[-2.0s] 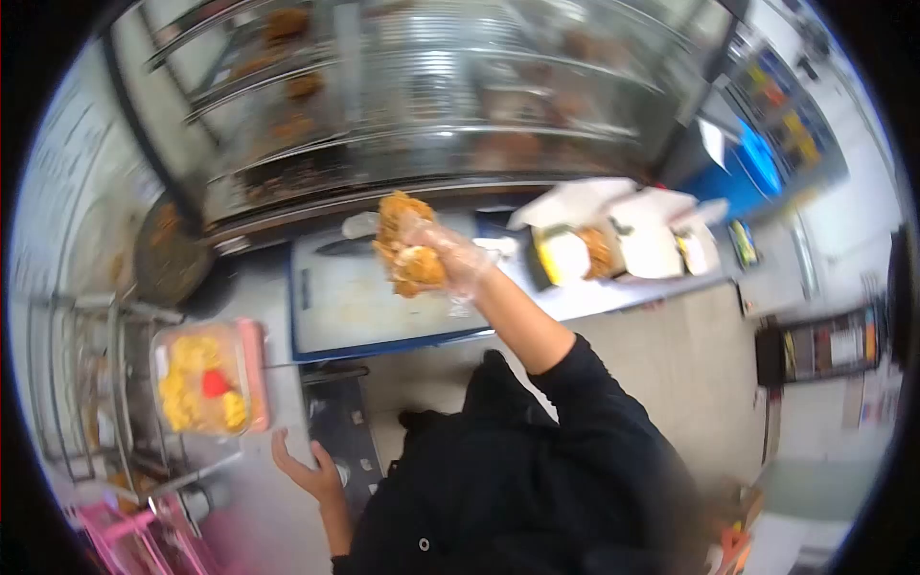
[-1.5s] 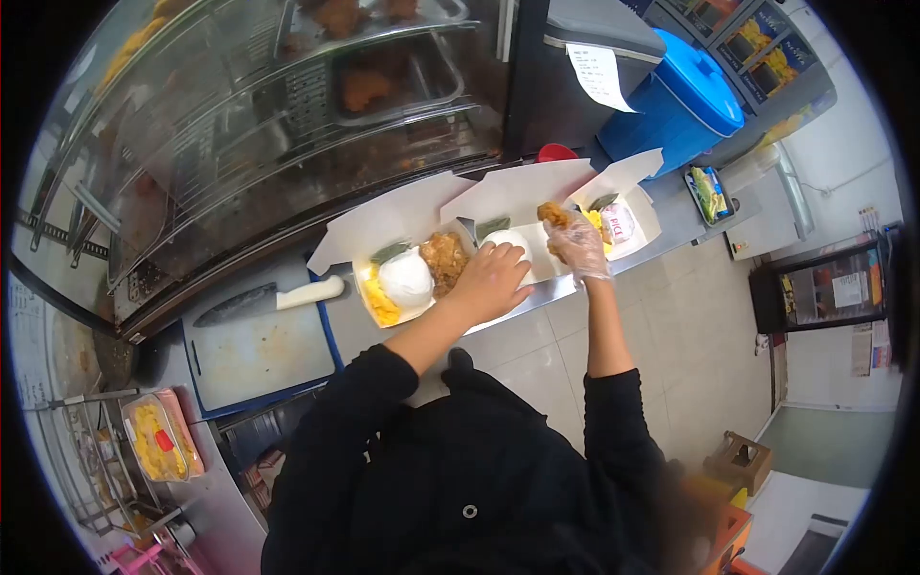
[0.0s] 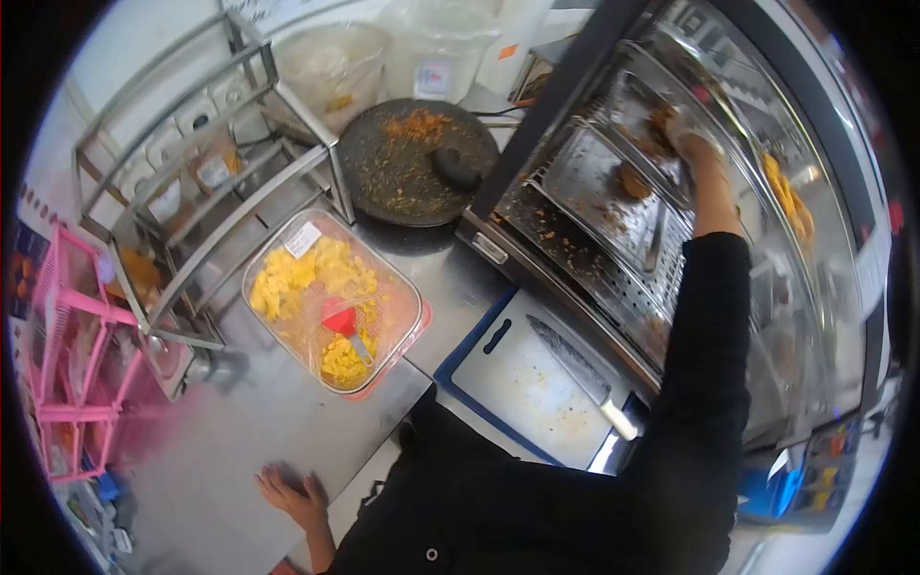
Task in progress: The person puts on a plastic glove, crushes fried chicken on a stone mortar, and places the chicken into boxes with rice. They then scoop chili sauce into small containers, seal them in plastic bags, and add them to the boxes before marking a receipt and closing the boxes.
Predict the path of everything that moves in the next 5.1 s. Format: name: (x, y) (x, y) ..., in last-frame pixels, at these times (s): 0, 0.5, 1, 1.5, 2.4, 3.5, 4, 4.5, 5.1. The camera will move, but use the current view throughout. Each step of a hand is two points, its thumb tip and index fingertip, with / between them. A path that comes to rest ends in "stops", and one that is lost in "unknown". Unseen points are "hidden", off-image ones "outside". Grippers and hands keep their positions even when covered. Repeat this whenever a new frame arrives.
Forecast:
large fried chicken piece: (663, 126) (668, 125) (464, 179) (423, 165) (667, 150) stops
small fried chicken piece: (631, 181) (631, 181) (631, 181) (631, 181) (631, 181) (392, 177) (384, 180) stops
black stone pestle: (454, 170) (454, 170) (454, 170) (454, 170) (454, 170) (454, 170) (458, 159) (417, 166) (419, 170)
right hand: (675, 122)/(682, 118) (662, 117)/(671, 122) (479, 189)/(493, 163) (443, 158)/(432, 151) (618, 208)/(630, 209) (408, 187)/(389, 174) (450, 161)/(454, 156) (411, 157)/(422, 151) (415, 156)/(427, 157)

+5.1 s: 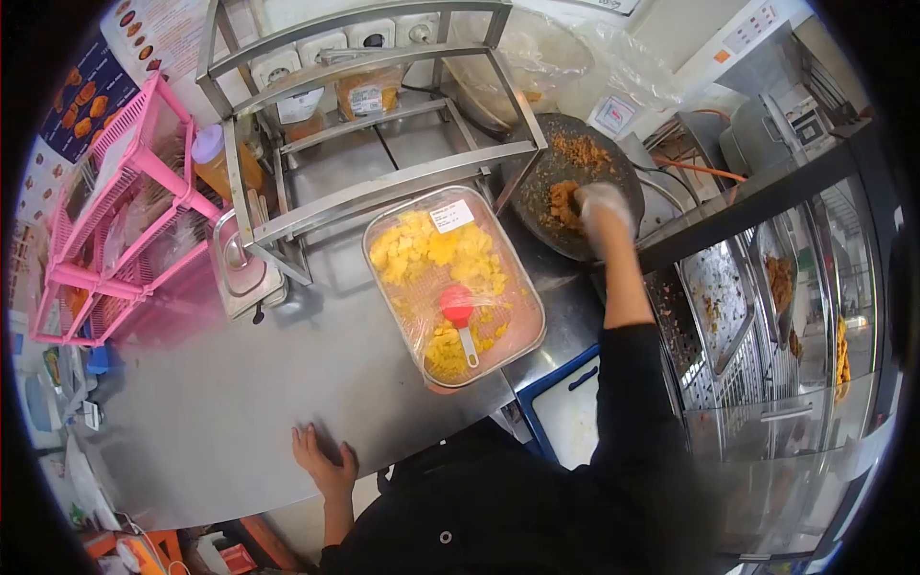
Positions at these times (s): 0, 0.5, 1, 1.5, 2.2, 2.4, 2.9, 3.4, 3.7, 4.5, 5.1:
small fried chicken piece: (565, 204) (565, 204) (565, 204) (565, 204) (565, 204) (565, 204) (568, 197) (585, 182) (665, 180) outside outside
black stone pestle: (582, 201) (604, 163) (567, 186) (608, 174) (605, 180) (619, 195) (622, 207) stops
left hand: (338, 451)/(308, 431) (341, 448)/(310, 428) (342, 450)/(310, 430) (342, 447)/(310, 427) (339, 447)/(308, 429) (339, 447)/(307, 429) (334, 449)/(306, 431) (340, 449)/(308, 434) (341, 452)/(310, 436) outside/(643, 567) outside
right hand: (589, 189)/(594, 193) (606, 157)/(607, 162) (568, 172)/(574, 171) (609, 169)/(609, 176) (606, 173)/(611, 171) (610, 205)/(617, 198) (555, 196)/(578, 188) (570, 173)/(577, 173) (686, 158)/(657, 147) outside outside

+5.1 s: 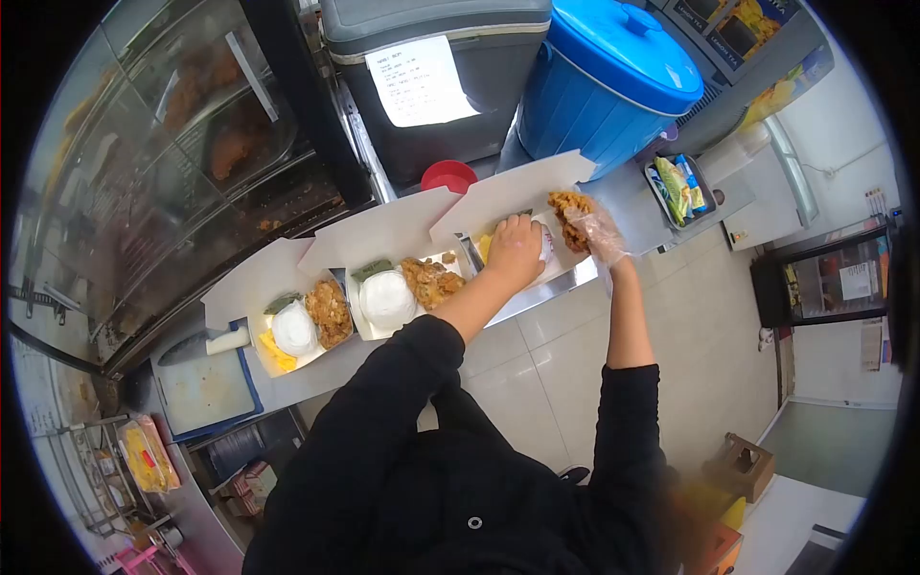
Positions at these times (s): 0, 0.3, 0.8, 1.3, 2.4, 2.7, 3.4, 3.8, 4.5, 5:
small fried chicken piece: (572, 218) (557, 216) (557, 237) stops
white-handled knife: (206, 346) (206, 346) (206, 346) (206, 346) (208, 339) (202, 341) (202, 369) stops
sliding glass cabinet door: (86, 250) (86, 250) (86, 250) (86, 250) (86, 250) (86, 250) (95, 210) (72, 260) (93, 243) (113, 227)
long printed order receipt: hidden hidden hidden hidden hidden hidden hidden hidden (61, 400) (449, 344)
left hand: (541, 262)/(535, 232) (526, 267)/(520, 237) (512, 288)/(502, 263) (160, 407)/(167, 399) (145, 397)/(141, 394) (195, 424)/(182, 408) (207, 467)/(213, 467) (267, 478)/(276, 485) (187, 440)/(197, 444) (267, 332)/(270, 322)
right hand: (569, 208)/(568, 196) (548, 223)/(557, 209) (579, 213)/(589, 198) (208, 436)/(178, 424) (216, 365)/(202, 349) (205, 372)/(196, 354) (78, 333)/(60, 315) (64, 364)/(52, 347) (68, 405)/(64, 399) (463, 307)/(479, 307)

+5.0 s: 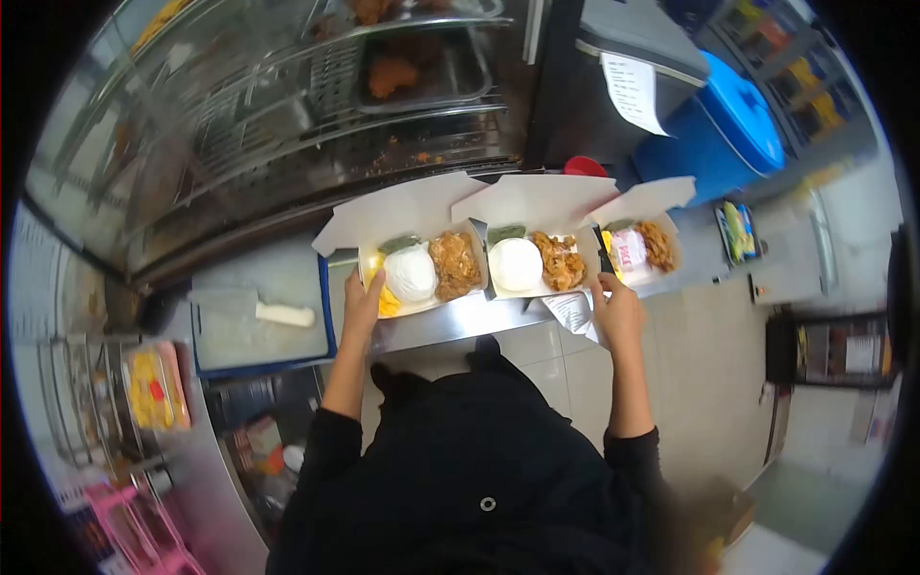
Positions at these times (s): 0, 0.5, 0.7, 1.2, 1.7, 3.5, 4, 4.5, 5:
crushed fried chicken piece: (559, 262) (539, 258) (524, 258) (522, 255) (514, 231) (785, 60) stops
small fried chicken piece: (655, 246) (655, 246) (655, 246) (655, 246) (655, 246) (655, 246) (655, 246) (655, 246) (853, 165)
long printed order receipt: (574, 313) (554, 310) (540, 315) (541, 317) (561, 305) (743, 122) (791, 190) (860, 187) (864, 191)
paper meal box with rice and egg: (423, 270) (411, 283) (406, 297) (403, 303) (393, 317) (817, 112) stops
paper meal box with plain rice: (536, 263) (516, 265) (503, 266) (500, 265) (490, 248) (788, 64) stops
paper meal box with wrapped rice: (638, 249) (638, 249) (638, 249) (638, 249) (638, 249) (638, 249) (638, 249) (638, 249) (849, 161)
left hand: (375, 270)/(372, 262) (346, 278)/(349, 277) (338, 293)/(341, 292) (330, 307)/(342, 303) (304, 360)/(315, 345) (716, 455)/(690, 482) (774, 158)/(772, 147) (840, 152)/(832, 149) (848, 154)/(845, 150)
right hand: (595, 282)/(603, 286) (568, 258)/(574, 238) (546, 248)/(544, 246) (543, 240)/(546, 244) (541, 221)/(548, 209) (739, 100)/(725, 92) (785, 181)/(782, 184) (856, 174)/(853, 174) (855, 171)/(852, 170)

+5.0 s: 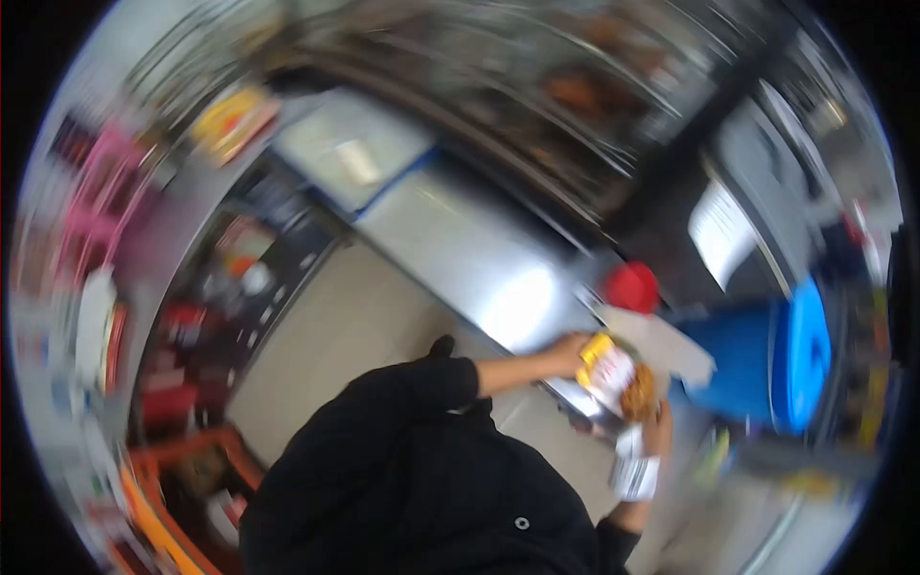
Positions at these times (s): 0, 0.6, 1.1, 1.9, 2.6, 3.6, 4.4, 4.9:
small fried chicken piece: (640, 392) (155, 391) (119, 284) hidden hidden hidden hidden hidden
long printed order receipt: (634, 471) (343, 372) (171, 286) (100, 381) (112, 418) (158, 548) (200, 572) outside
paper meal box with wrapped rice: (618, 378) (158, 388) (119, 295) hidden hidden hidden hidden hidden
left hand: (597, 370)/(606, 349) (246, 340)/(237, 313) (133, 305)/(133, 294) (102, 390)/(104, 385) (111, 414)/(111, 417) (159, 536)/(162, 553) outside outside
right hand: (650, 406)/(655, 394) (320, 307)/(297, 270) (150, 254)/(141, 244) (70, 349)/(68, 350) (55, 424)/(53, 426) (154, 549)/(157, 554) (194, 574)/(196, 573) outside

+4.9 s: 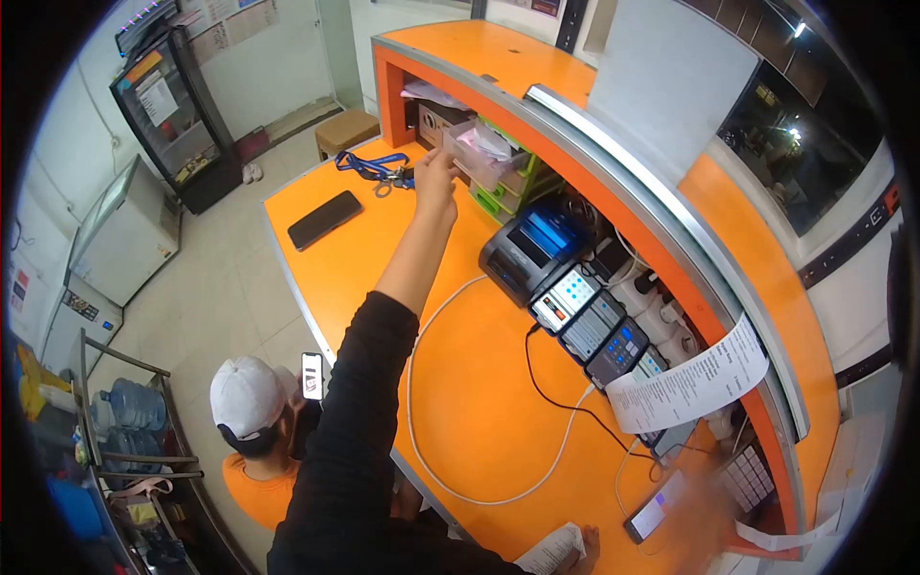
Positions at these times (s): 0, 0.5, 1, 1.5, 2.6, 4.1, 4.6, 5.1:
long printed order receipt: (553, 551) (556, 552) (558, 550) (551, 553) outside hidden hidden outside
small translucent plastic drawer: (479, 151) (497, 158) (495, 159) (489, 154) hidden hidden hidden hidden
left hand: (449, 153)/(443, 150) (482, 154)/(492, 152) (487, 160)/(489, 126) (490, 151)/(480, 125) outside unknown

